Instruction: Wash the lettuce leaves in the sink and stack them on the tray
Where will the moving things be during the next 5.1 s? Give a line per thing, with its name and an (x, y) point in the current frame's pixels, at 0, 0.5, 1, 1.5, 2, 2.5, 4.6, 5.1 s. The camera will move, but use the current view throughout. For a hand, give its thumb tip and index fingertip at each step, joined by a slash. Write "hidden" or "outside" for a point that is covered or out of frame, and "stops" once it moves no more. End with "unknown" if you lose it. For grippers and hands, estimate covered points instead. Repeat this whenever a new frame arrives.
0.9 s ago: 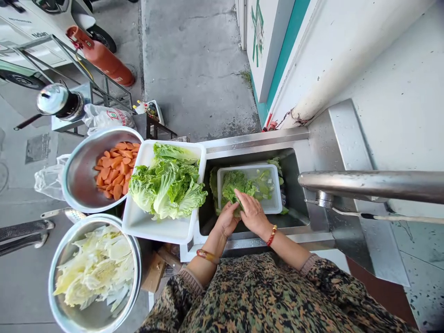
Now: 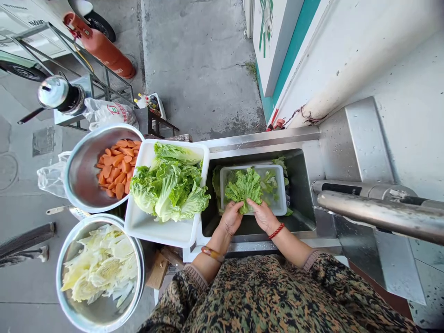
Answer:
bunch of green lettuce leaves: (243, 187) (238, 189) (238, 190) (234, 188) (226, 195) (229, 197) (221, 201) (223, 199)
left hand: (245, 201)/(241, 200) (236, 204)/(235, 201) (229, 203)/(229, 200) (239, 200)/(240, 200) (223, 199)/(219, 195) (222, 201)/(218, 196) (220, 204)/(214, 201) (223, 201)/(219, 198)
right hand: (247, 200)/(246, 193) (261, 196)/(252, 190) (279, 200)/(269, 183) (261, 191)/(258, 180) (239, 200)/(239, 189) (254, 193)/(255, 188) unknown

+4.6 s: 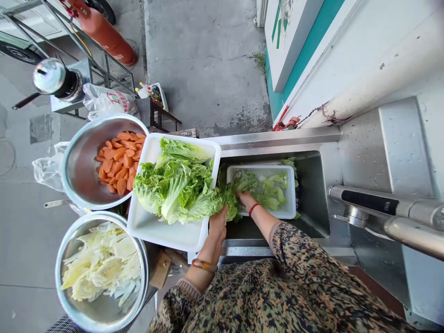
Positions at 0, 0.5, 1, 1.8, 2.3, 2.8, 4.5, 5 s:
bunch of green lettuce leaves: (229, 201) (231, 199) (233, 200) (237, 197) (228, 202) (233, 199) (232, 214) (238, 205)
left hand: (228, 204)/(222, 200) (231, 202)/(227, 198) (237, 204)/(231, 200) (234, 201)/(239, 199) (229, 205)/(224, 200) (230, 203)/(224, 198) (246, 213)/(241, 209) (245, 215)/(242, 209)

